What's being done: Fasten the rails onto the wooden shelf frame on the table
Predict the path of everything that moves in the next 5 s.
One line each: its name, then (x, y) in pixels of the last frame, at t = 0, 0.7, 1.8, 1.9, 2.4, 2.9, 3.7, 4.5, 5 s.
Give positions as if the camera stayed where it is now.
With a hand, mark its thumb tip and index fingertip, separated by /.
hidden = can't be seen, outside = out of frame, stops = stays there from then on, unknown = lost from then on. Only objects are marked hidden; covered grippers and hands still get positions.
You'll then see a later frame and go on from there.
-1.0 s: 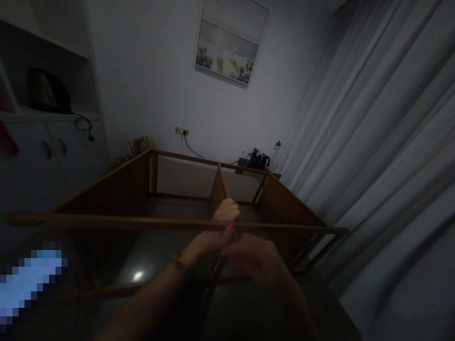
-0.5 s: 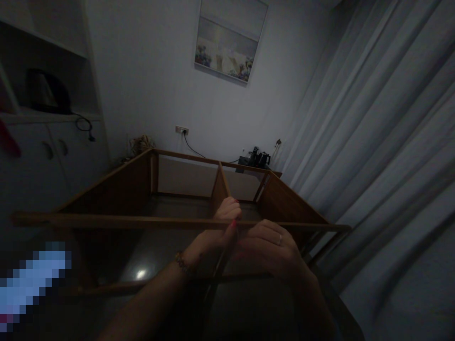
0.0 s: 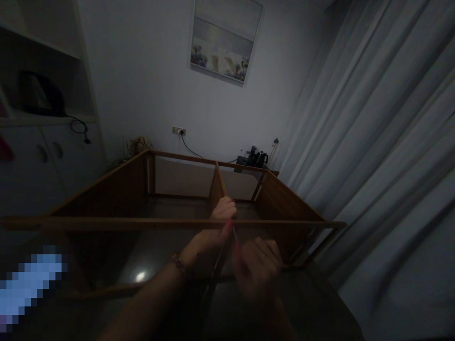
right hand: (238, 243)/(240, 267) (237, 261)/(219, 253) (232, 244)/(224, 240) (231, 248)/(226, 244) (235, 242)/(235, 245) (231, 250)/(224, 245) (302, 290)/(294, 278) (299, 276)/(292, 271) (300, 276)/(297, 270)

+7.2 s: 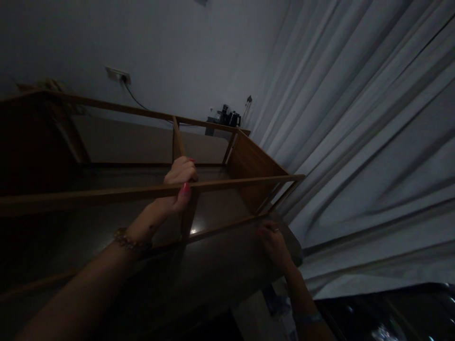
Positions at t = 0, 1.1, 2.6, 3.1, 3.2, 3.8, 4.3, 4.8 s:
left hand: (188, 185)/(193, 188) (196, 190)/(198, 188) (186, 183)/(198, 190) (187, 182)/(198, 186) unknown
right hand: (258, 231)/(255, 231) (221, 212)/(206, 211) (198, 216)/(184, 228) (198, 210)/(180, 212) (196, 212)/(183, 209) (197, 213)/(192, 207) (200, 210)/(194, 203) (193, 216)/(184, 220)

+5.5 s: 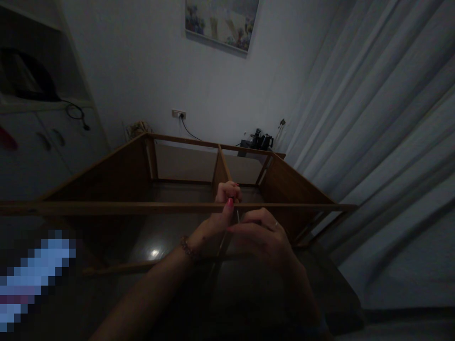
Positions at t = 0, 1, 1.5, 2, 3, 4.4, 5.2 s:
right hand: (237, 238)/(228, 229) (232, 231)/(223, 231) (235, 228)/(221, 228) (236, 224)/(217, 225) (257, 225)/(246, 222) (245, 228)/(248, 246) (245, 232)/(238, 231)

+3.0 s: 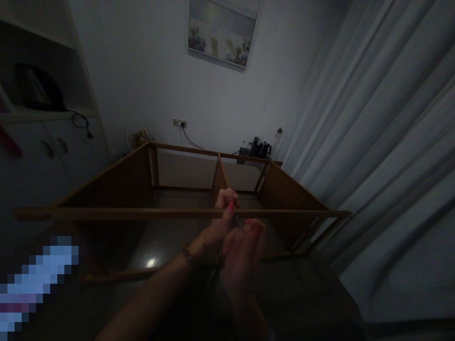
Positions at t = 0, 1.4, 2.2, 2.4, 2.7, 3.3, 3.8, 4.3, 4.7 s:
left hand: (230, 203)/(232, 205) (233, 211)/(229, 200) (227, 214)/(234, 207) stops
right hand: (255, 231)/(245, 227) (243, 233)/(246, 251) (243, 237)/(237, 237) (243, 241)/(231, 243) (238, 243)/(227, 235) (228, 238)/(229, 242) (230, 234)/(226, 231) (239, 231)/(236, 225) (242, 237)/(235, 227)

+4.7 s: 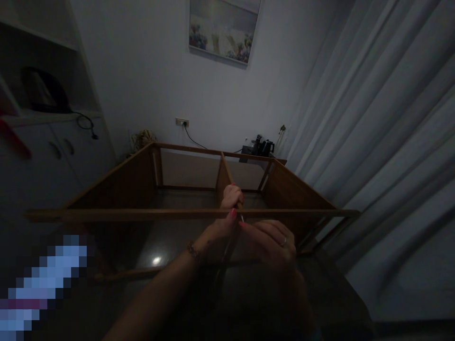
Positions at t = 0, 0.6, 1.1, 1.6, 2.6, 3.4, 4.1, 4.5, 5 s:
small metal hex key: (242, 219) (244, 222) (243, 222) (242, 223) (242, 221) (244, 228) hidden hidden (254, 241)
left hand: (233, 211)/(239, 208) (233, 210)/(239, 208) (233, 211)/(239, 209) (232, 211)/(239, 209) (232, 210)/(241, 208) (230, 211)/(240, 207) (233, 212)/(240, 209) (235, 213)/(242, 209) (235, 215)/(249, 201)
right hand: (248, 237)/(241, 228) (249, 233)/(240, 245) (243, 240)/(237, 241) (242, 246)/(237, 242) (240, 233)/(235, 232) (252, 246)/(243, 242) (265, 228)/(256, 234) (264, 230)/(256, 234) (241, 228)/(249, 239)

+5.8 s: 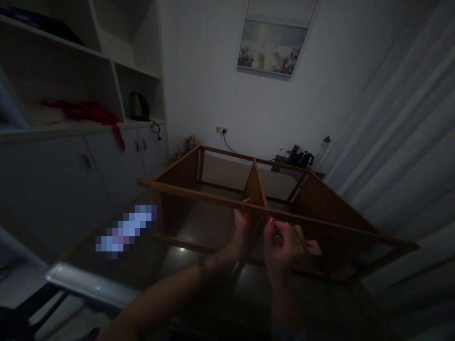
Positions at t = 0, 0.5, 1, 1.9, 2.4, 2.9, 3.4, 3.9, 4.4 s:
left hand: (248, 212)/(251, 203) (243, 271)/(244, 262) (247, 301)/(246, 302) unknown
right hand: (271, 219)/(271, 229) (291, 253)/(292, 260) (282, 256)/(280, 262) (335, 286)/(331, 286) (333, 286)/(327, 284) (311, 271)/(307, 269) (256, 255)/(260, 258) (260, 246)/(263, 252) (273, 243)/(269, 244)

